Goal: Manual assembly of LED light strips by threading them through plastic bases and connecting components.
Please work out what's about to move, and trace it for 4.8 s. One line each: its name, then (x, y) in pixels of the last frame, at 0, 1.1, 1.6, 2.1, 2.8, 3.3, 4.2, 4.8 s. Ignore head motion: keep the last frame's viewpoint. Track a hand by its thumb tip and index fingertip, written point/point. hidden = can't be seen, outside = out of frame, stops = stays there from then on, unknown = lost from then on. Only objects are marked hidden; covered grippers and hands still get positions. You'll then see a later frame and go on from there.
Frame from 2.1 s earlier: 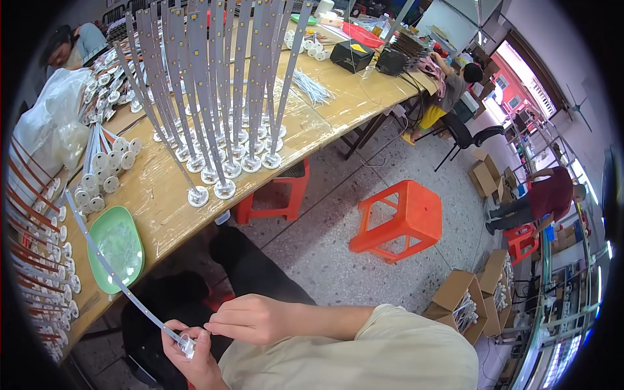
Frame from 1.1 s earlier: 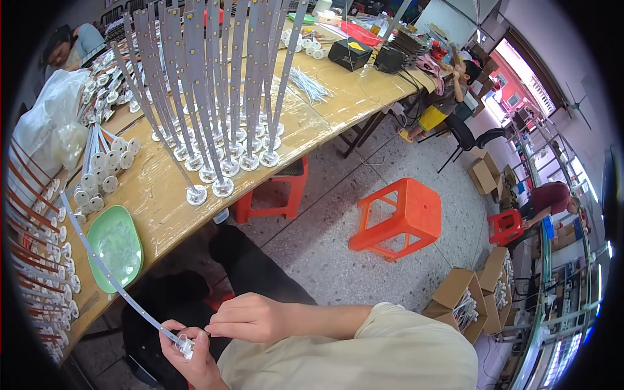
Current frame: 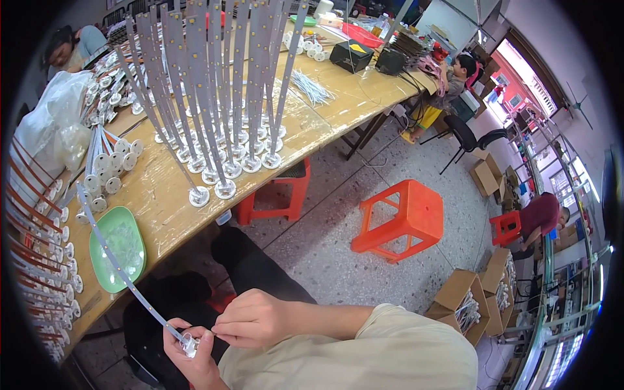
LED strip with white round base: (121, 274) (97, 367) (117, 364) (122, 343) (103, 280) (68, 183) (89, 154) hidden
LED strip with white round base: (161, 133) (161, 133) (161, 133) (161, 133) (161, 133) (161, 133) (161, 133) (165, 114)
left hand: (206, 332)/(181, 321) (138, 371)/(112, 343) (160, 364)/(125, 336) (173, 372)/(139, 326) (147, 340)/(162, 307) (65, 196)/(68, 198) (84, 154)/(79, 148) (201, 195)/(195, 188)
right hand: (222, 332)/(221, 326) (197, 356)/(193, 355) (193, 361)/(187, 359) (205, 377)/(198, 370) (204, 364)/(200, 349) (229, 280)/(229, 276) (229, 275)/(231, 273) (232, 281)/(232, 277)

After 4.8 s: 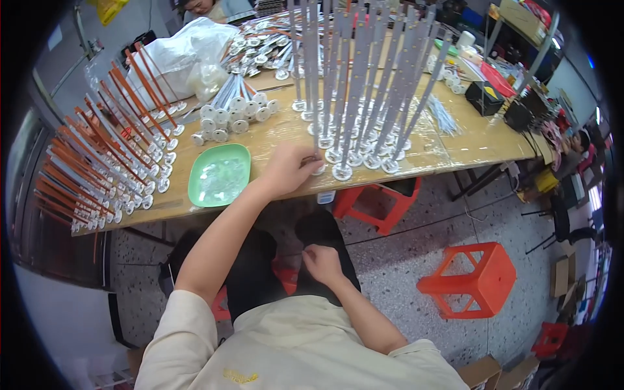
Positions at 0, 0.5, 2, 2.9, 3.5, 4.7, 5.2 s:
LED strip with white round base: (314, 88) (231, 190) (173, 192) (188, 185) (199, 213) (211, 209) (209, 200)
small clear plastic tab: hidden hidden hidden (228, 169) (242, 248) (269, 262) hidden
left hand: (319, 167)/(317, 159) (266, 248)/(281, 244) (213, 253)/(233, 247) (228, 251)/(245, 247) (239, 254)/(247, 257) (257, 240)/(248, 236) (268, 245)/(256, 237)
right hand: (305, 253)/(307, 250) (270, 289)/(285, 271) (228, 179)/(223, 166) (226, 165)/(230, 165) (245, 250)/(242, 251) (275, 265)/(279, 262) (274, 263)/(276, 258)

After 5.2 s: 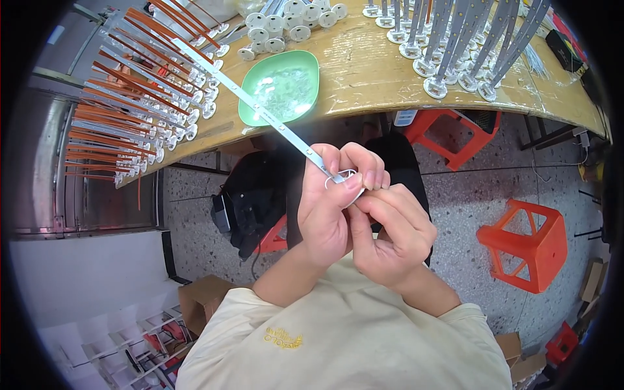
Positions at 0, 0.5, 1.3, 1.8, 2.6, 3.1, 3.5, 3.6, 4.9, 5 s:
LED strip with white round base: (263, 114) (279, 73) outside hidden hidden hidden hidden hidden hidden hidden
LED strip with white round base: hidden outside outside outside outside (304, 112) (248, 128) (247, 129) (242, 116) (240, 117)
left hand: (351, 179)/(334, 167) (349, 199)/(335, 177) (261, 8)/(259, 14) outside outside (319, 176)/(338, 192) (285, 198)/(309, 204) (280, 197)/(304, 202) (281, 187)/(290, 186) (282, 188)/(291, 186)
right hand: (353, 202)/(359, 196) (345, 213)/(356, 205) (368, 183)/(369, 181) (382, 176)/(383, 174) (402, 184)/(417, 174) (348, 246)/(351, 237) (338, 248)/(336, 243) (330, 250)/(331, 241) (291, 104)/(299, 93) (290, 99)/(296, 91)

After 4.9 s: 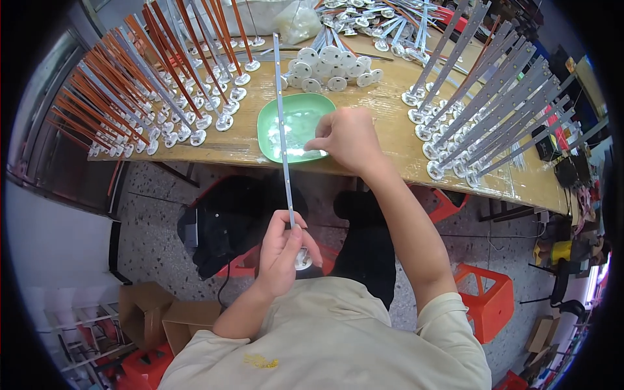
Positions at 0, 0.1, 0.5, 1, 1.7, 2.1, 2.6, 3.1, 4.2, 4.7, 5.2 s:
LED strip with white round base: (284, 148) (283, 149) (288, 146) (275, 149) (335, 191) (316, 191) (393, 205) (338, 197) (338, 192) (336, 179) (347, 148)
small clear plastic tab: hidden hidden hidden (317, 140) (351, 250) (359, 255) (373, 283) (393, 277) hidden hidden hidden
left hand: (295, 226)/(301, 225) (296, 227)/(302, 226) (298, 227)/(303, 227) (306, 241)/(305, 236) (344, 249)/(344, 250) (345, 259)/(348, 256) (367, 282)/(367, 283) (380, 239)/(386, 242) (339, 207)/(362, 215) (345, 210)/(350, 220) (347, 208)/(350, 227)
right hand: (312, 147)/(322, 139) (313, 142)/(320, 136) (319, 137)/(317, 132) (325, 148)/(323, 142) (356, 257)/(357, 245) (369, 261)/(372, 254) (381, 284)/(378, 279) (391, 279)/(403, 280) (377, 254)/(385, 252) (354, 260)/(364, 254) (344, 272)/(362, 262)

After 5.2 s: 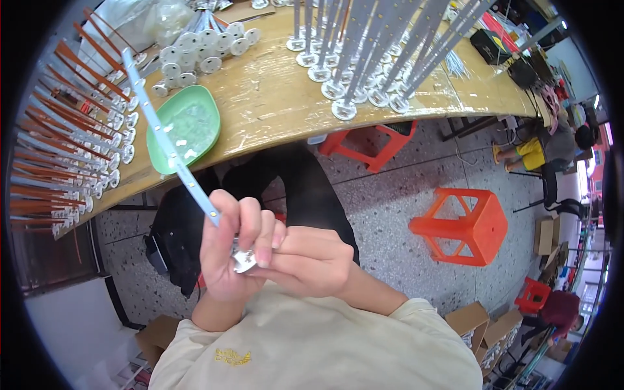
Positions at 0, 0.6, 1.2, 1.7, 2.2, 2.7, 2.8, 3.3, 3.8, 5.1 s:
LED strip with white round base: (172, 156) (195, 127) (184, 19) (198, 15) hidden hidden hidden hidden hidden hidden
LED strip with white round base: hidden outside outside outside outside outside outside (236, 146) (220, 172) (139, 168)
left hand: (216, 209)/(229, 227) (225, 188)/(249, 209) (185, 33)/(181, 39) (193, 32)/(189, 34) (259, 7)/(249, 3) (298, 38)/(293, 34) (287, 27)/(283, 28) (265, 236)/(281, 241) (276, 273)/(281, 282) (233, 266)/(243, 267)
right hand: (255, 269)/(263, 257) (261, 260)/(274, 246) (311, 235)/(316, 225) (331, 228)/(336, 221) unknown

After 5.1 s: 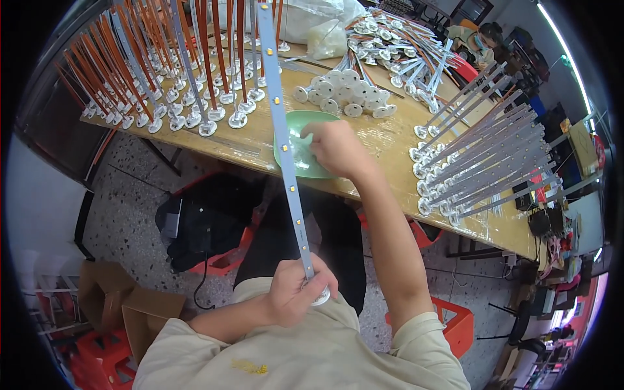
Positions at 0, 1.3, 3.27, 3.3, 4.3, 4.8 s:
LED strip with white round base: (284, 146) (365, 270) (332, 177) (330, 174) (395, 87) (359, 67)
left hand: (321, 275)/(323, 280) (323, 291)/(334, 282) (363, 241)/(387, 247) (365, 240)/(391, 246) (315, 254)/(314, 236) (306, 251)/(304, 235)
right hand: (317, 147)/(311, 138) (339, 298)/(351, 297) (356, 271)/(378, 255) (356, 267)/(376, 252) (407, 102)/(411, 126) (366, 64)/(378, 87)

